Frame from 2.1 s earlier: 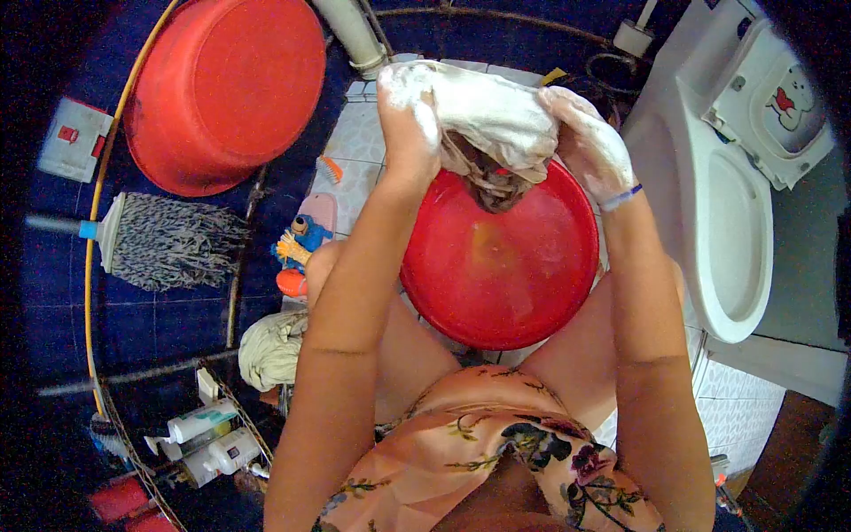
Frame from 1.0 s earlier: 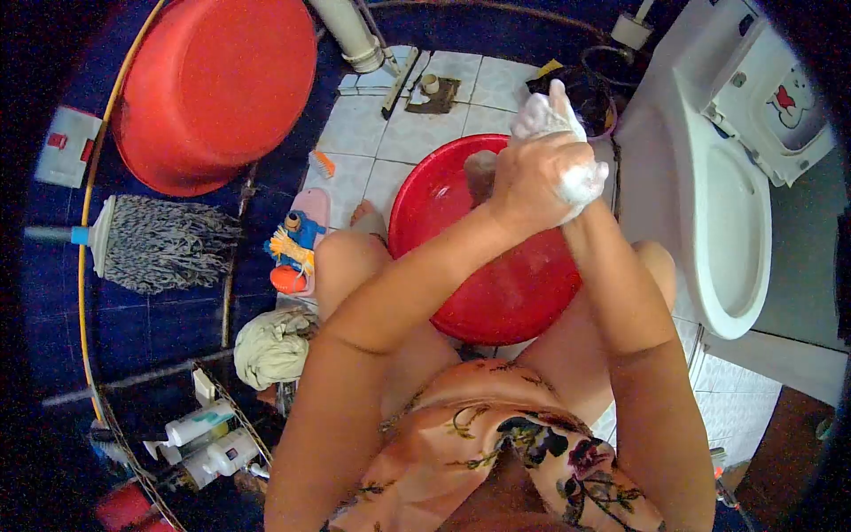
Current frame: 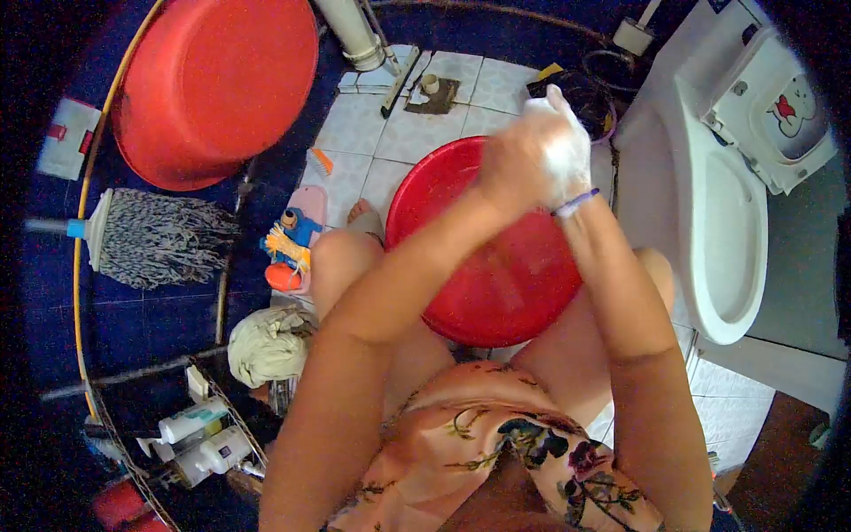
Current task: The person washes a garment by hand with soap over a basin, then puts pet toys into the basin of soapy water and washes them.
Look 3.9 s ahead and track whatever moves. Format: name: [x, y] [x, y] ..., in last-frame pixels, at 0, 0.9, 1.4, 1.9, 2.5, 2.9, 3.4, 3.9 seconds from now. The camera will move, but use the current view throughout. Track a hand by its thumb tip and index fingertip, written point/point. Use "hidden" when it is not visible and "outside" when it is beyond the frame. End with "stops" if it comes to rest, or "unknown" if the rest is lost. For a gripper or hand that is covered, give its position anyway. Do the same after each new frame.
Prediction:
soapy beige-brown garment: [543, 130] [527, 147] [501, 158] [521, 133] [528, 128] [540, 133] [525, 138] [491, 136]
left hand: [563, 148]/[561, 133] [538, 121]/[526, 124] [521, 104]/[516, 97] [569, 149]/[569, 135] [556, 158]/[562, 145] [556, 154]/[558, 140] [534, 125]/[532, 111] [463, 59]/[483, 72]
right hand: [558, 91]/[553, 121] [559, 78]/[544, 81] [526, 102]/[511, 101] [547, 94]/[528, 100] [537, 109]/[525, 123] [543, 102]/[523, 106] [525, 110]/[508, 116] [541, 87]/[520, 95]

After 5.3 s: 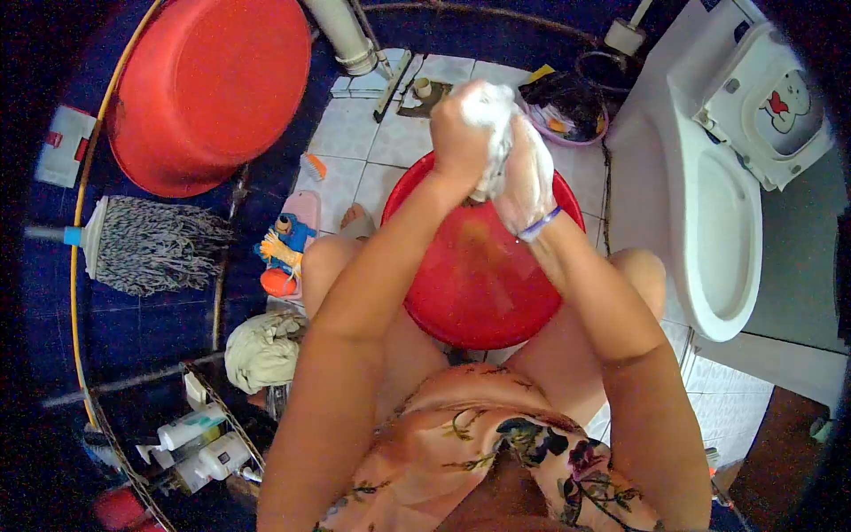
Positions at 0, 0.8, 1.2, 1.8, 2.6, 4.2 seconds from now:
soapy beige-brown garment: [496, 146] [522, 133] [519, 155] [552, 146] [516, 143] [491, 153]
left hand: [513, 112]/[511, 108] [555, 160]/[553, 143] [525, 120]/[523, 106] [525, 184]/[521, 176] [537, 130]/[518, 114] [521, 135]/[514, 122]
right hand: [517, 110]/[492, 104] [548, 99]/[540, 125] [539, 91]/[518, 92] [602, 69]/[603, 74] [529, 86]/[501, 99] [527, 113]/[503, 105]

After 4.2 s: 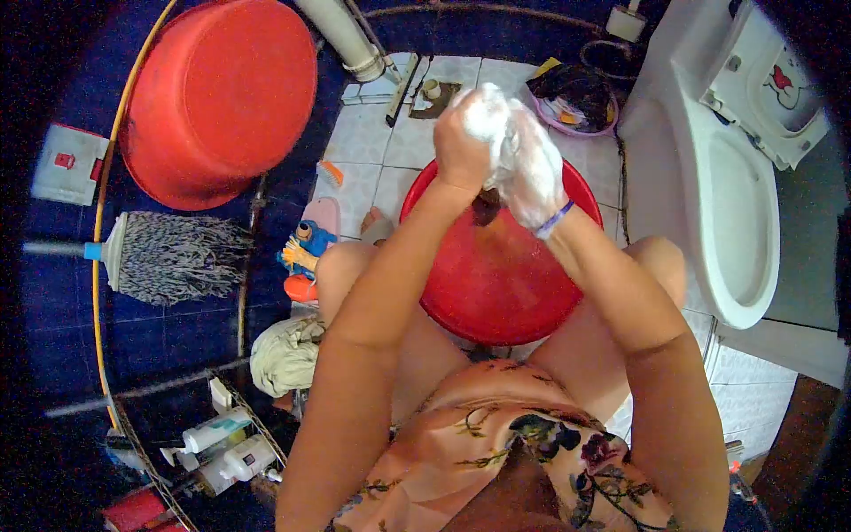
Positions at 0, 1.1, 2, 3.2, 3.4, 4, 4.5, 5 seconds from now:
soapy beige-brown garment: [497, 149] [508, 151] [517, 148] [526, 142] [505, 154] [518, 129] [495, 143] [524, 134]
left hand: [525, 130]/[517, 117] [516, 124]/[511, 117] [516, 127]/[512, 116] [545, 153]/[540, 130] [511, 120]/[509, 108] [473, 96]/[487, 98] [510, 114]/[498, 111] [527, 143]/[524, 125]
right hand: [528, 107]/[505, 101] [527, 110]/[516, 125] [534, 113]/[514, 120] [529, 112]/[516, 125] [524, 108]/[503, 116] [577, 64]/[558, 65] [510, 104]/[495, 114] [509, 119]/[494, 123]

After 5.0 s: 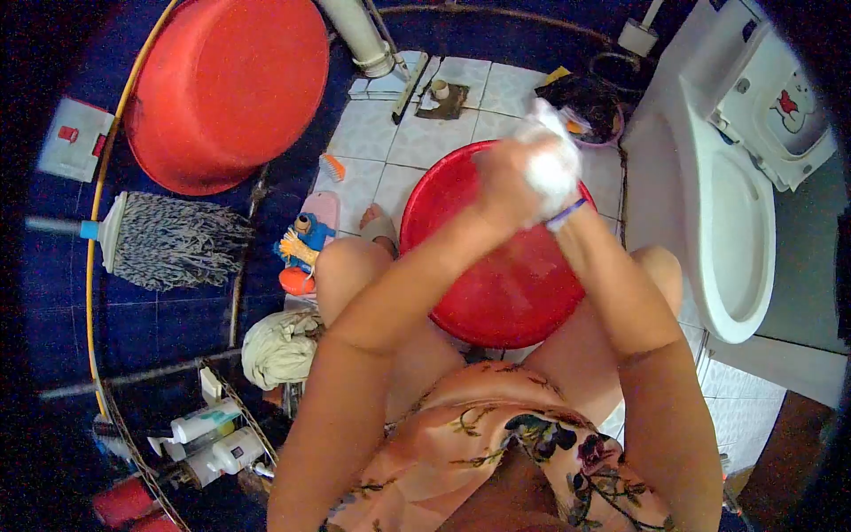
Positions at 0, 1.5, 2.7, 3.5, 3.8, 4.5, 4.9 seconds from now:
soapy beige-brown garment: [537, 141] [514, 150] [543, 142] [525, 151] [543, 144] [532, 154] [510, 159]
left hand: [539, 150]/[538, 132] [484, 86]/[503, 105] [551, 145]/[542, 132] [543, 136]/[538, 128] [554, 151]/[552, 134] [544, 145]/[541, 133] [523, 126]/[521, 110]
right hand: [523, 125]/[508, 128] [563, 88]/[551, 106] [541, 105]/[528, 117] [547, 108]/[532, 127] [548, 115]/[538, 130] [548, 112]/[538, 132] [540, 107]/[513, 114]

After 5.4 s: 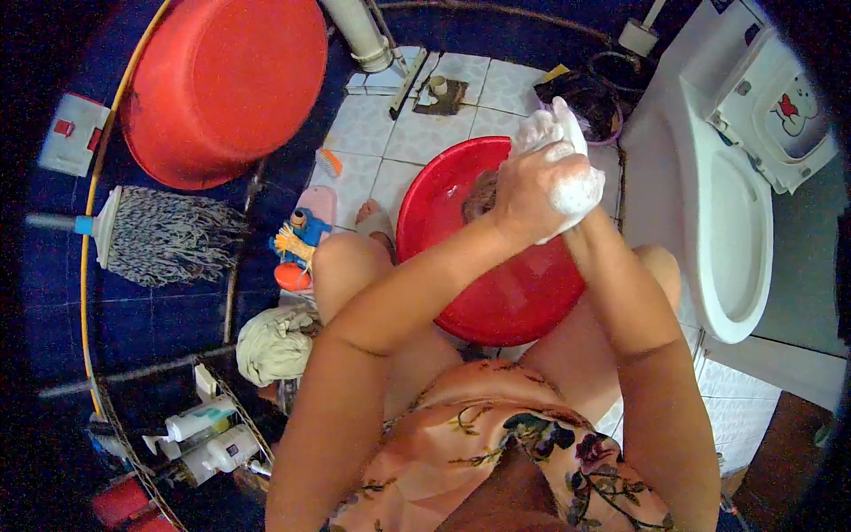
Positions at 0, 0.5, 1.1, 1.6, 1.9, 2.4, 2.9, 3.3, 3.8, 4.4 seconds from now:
soapy beige-brown garment: [527, 141] [507, 156] [512, 139] [490, 121] [527, 138] [503, 151] [536, 137] [543, 140] [513, 159] [509, 152]
left hand: [562, 162]/[559, 142] [505, 97]/[500, 96] [482, 98]/[490, 108] [406, 50]/[439, 61] [515, 116]/[515, 114] [527, 109]/[527, 98] [558, 174]/[559, 158] [542, 150]/[543, 129] [532, 138]/[530, 120] [510, 101]/[518, 97]
right hand: [550, 105]/[549, 129] [538, 98]/[500, 100] [564, 99]/[541, 88] [549, 106]/[536, 103] [552, 90]/[542, 86] [537, 108]/[516, 96] [548, 115]/[531, 115] [542, 113]/[526, 115] [531, 110]/[509, 106] [531, 105]/[505, 99]

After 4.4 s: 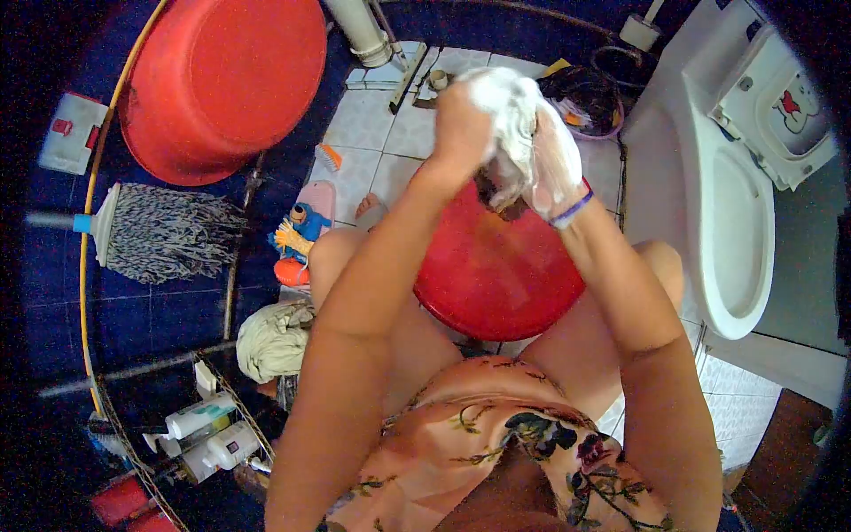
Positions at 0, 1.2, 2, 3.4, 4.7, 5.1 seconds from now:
soapy beige-brown garment: [511, 144] [489, 121] [528, 157] [490, 136] [531, 144] [544, 120]
left hand: [512, 92]/[520, 88] [431, 59]/[472, 62] [494, 95]/[490, 121] [475, 81]/[487, 83] [546, 129]/[542, 115] [556, 154]/[552, 130]
right hand: [533, 96]/[507, 91] [544, 86]/[530, 80] [538, 86]/[529, 92] [522, 86]/[492, 92] [541, 97]/[526, 86] [554, 79]/[553, 108]

